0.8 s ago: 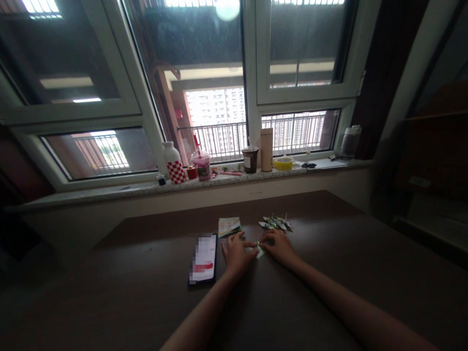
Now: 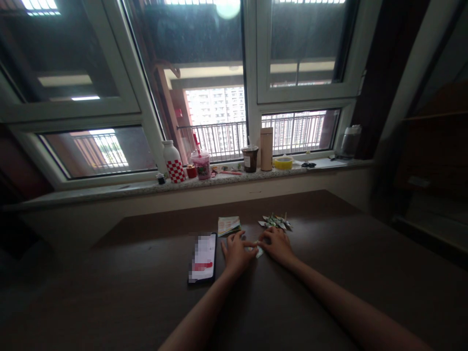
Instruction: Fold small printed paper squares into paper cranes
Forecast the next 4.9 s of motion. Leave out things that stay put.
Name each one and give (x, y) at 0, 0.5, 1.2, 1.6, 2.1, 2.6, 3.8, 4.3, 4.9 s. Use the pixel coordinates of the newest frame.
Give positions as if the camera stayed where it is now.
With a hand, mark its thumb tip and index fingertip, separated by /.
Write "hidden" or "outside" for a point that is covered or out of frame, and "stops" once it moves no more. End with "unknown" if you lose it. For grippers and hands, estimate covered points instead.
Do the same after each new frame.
right hand: (259, 242)/(260, 241) (259, 243)/(260, 242) (263, 247)/(261, 247) (262, 247)/(260, 245) (261, 242)/(258, 240) (262, 243)/(259, 241) (261, 253)/(259, 241) (262, 250)/(261, 249) (261, 243)/(258, 240)

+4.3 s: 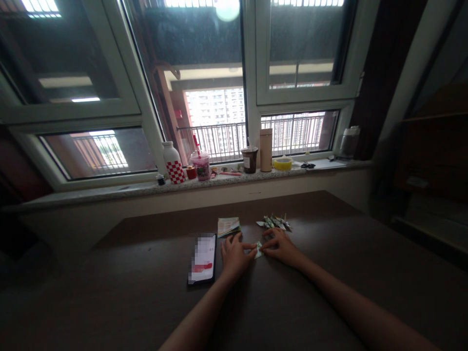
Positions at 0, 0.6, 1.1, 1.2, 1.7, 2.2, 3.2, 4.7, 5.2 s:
left hand: (256, 250)/(254, 247) (256, 251)/(255, 247) (255, 250)/(255, 245) (254, 250)/(254, 245) (252, 246)/(253, 248) (253, 244)/(251, 241) (256, 252)/(254, 250) (258, 260)/(253, 250) (259, 257)/(253, 250)
right hand: (262, 250)/(261, 250) (261, 243)/(258, 240) (260, 253)/(257, 245) (259, 257)/(256, 248) (259, 253)/(256, 250) (264, 236)/(261, 239) (263, 249)/(259, 248) (259, 246)/(260, 246) (260, 246)/(261, 246)

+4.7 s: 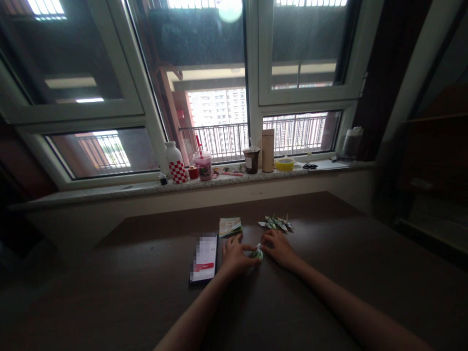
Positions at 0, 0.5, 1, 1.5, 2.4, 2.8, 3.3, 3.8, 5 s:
right hand: (260, 247)/(261, 246) (262, 247)/(262, 246) (262, 247)/(263, 248) (262, 247)/(263, 248) (263, 247)/(262, 245) (266, 242)/(264, 243) (266, 248)/(262, 245) (264, 250)/(262, 248) (261, 261)/(262, 248)

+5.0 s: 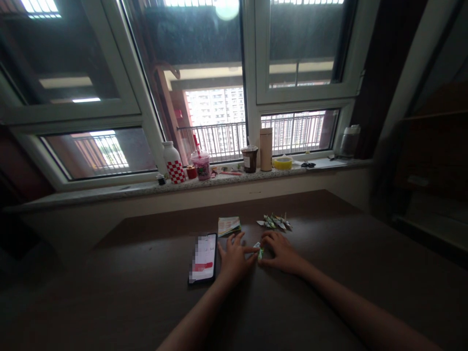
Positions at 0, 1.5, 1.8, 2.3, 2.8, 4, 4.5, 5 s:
right hand: (260, 260)/(261, 247) (265, 245)/(264, 244) (266, 247)/(261, 245) (263, 248)/(259, 249) (262, 248)/(259, 250) (260, 253)/(258, 251) (263, 250)/(259, 252) (261, 248)/(257, 248)

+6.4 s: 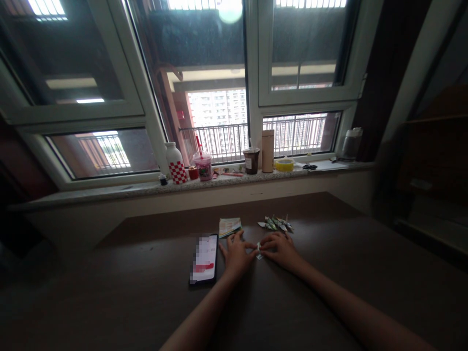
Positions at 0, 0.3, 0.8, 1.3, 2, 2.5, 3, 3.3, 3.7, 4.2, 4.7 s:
right hand: (261, 251)/(259, 252) (261, 251)/(259, 251) (261, 252)/(260, 253) (264, 247)/(261, 247) (264, 248)/(262, 244) (261, 245)/(261, 243) (262, 244)/(263, 241) (265, 247)/(264, 247) (265, 250)/(263, 249) (265, 244)/(262, 242) (264, 246)/(263, 244)

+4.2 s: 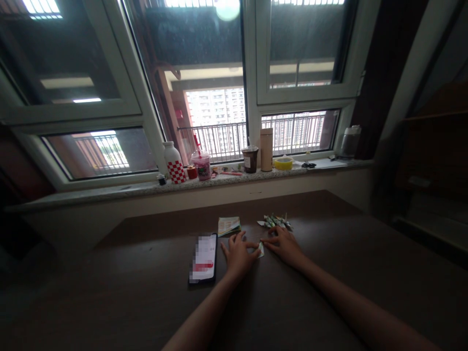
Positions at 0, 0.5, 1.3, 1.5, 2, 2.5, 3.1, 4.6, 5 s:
right hand: (264, 243)/(262, 241) (264, 244)/(262, 243) (262, 253)/(263, 244) (263, 253)/(262, 244) (266, 251)/(264, 251) (265, 244)/(262, 242) stops

